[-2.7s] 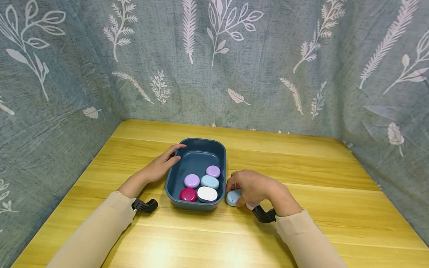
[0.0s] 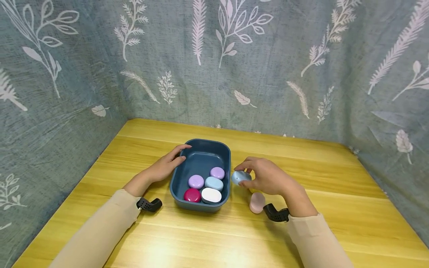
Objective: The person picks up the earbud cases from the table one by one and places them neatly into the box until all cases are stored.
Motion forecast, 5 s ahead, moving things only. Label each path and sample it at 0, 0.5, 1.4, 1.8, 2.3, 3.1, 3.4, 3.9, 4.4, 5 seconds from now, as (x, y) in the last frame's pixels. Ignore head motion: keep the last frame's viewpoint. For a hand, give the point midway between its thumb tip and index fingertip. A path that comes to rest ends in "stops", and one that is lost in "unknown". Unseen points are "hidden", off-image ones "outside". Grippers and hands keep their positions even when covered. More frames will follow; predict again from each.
light blue oval earbud case: (241, 178) (242, 172) (235, 158) (232, 155) (229, 153) (223, 154) (221, 154) (218, 156) (218, 158) (218, 160)
right hand: (242, 177) (241, 170) (236, 157) (233, 154) (230, 151) (224, 152) (221, 152) (219, 155) stops

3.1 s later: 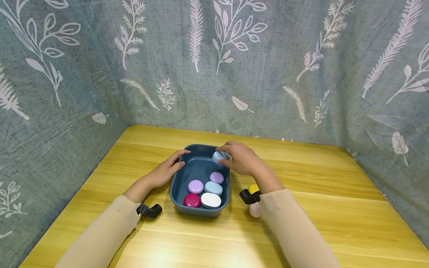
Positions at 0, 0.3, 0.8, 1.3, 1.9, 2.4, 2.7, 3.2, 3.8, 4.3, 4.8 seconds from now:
light blue oval earbud case: (221, 158) (219, 158) (217, 160) (217, 162) stops
right hand: (222, 156) (220, 157) (218, 159) (217, 161) (217, 162) (218, 163) (218, 163) (218, 164) (218, 165) (219, 164) (218, 161)

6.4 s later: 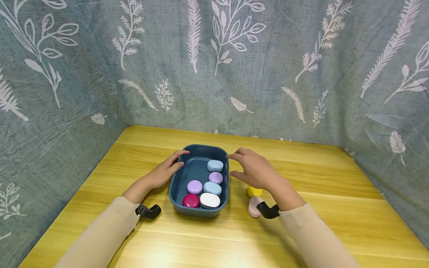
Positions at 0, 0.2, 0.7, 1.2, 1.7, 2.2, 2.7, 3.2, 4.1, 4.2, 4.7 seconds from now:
yellow round earbud case: (254, 191) (254, 191) (254, 191) (254, 191) (253, 190) (253, 189) (252, 189) (251, 187) (245, 181) (245, 180) (241, 176)
right hand: (233, 165) (237, 167) (244, 175) (247, 182) (248, 185) (250, 187) (250, 188) (249, 186) (243, 180) (243, 179) (240, 177)

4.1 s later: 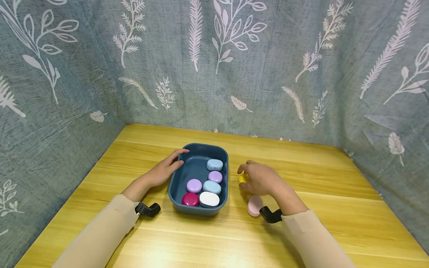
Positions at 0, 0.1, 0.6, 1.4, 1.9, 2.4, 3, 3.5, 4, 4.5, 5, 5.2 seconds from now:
yellow round earbud case: (245, 179) (245, 179) (241, 175) (235, 169) (232, 165) (227, 163) (219, 160) (213, 160) (206, 161) (204, 163) (202, 166) (201, 167)
right hand: (243, 179) (243, 178) (240, 176) (235, 170) (231, 167) (226, 164) (219, 162) (213, 162) (207, 163) (204, 164) (202, 166) (202, 168)

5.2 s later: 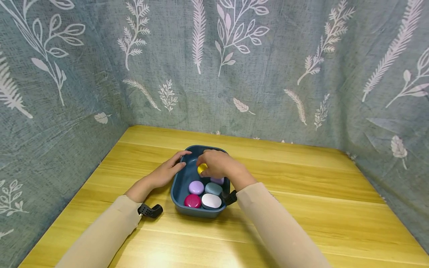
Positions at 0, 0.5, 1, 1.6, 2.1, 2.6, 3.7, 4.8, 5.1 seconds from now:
right hand: (204, 170) (204, 173) (203, 176) (203, 176) (202, 174) (202, 171) (216, 170) (234, 178) (240, 181)

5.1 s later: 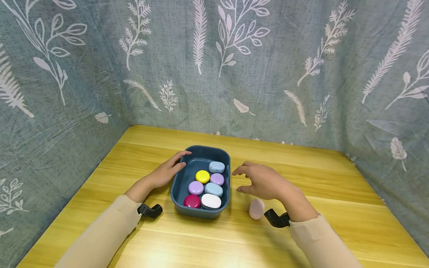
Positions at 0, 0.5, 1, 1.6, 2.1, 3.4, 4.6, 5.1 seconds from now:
pale pink oval earbud case: (257, 208) (257, 208) (257, 208) (257, 208) (255, 208) (254, 205) (247, 190) (244, 181)
right hand: (240, 182) (245, 189) (251, 195) (251, 199) (251, 201) (254, 204) (248, 190) (244, 181)

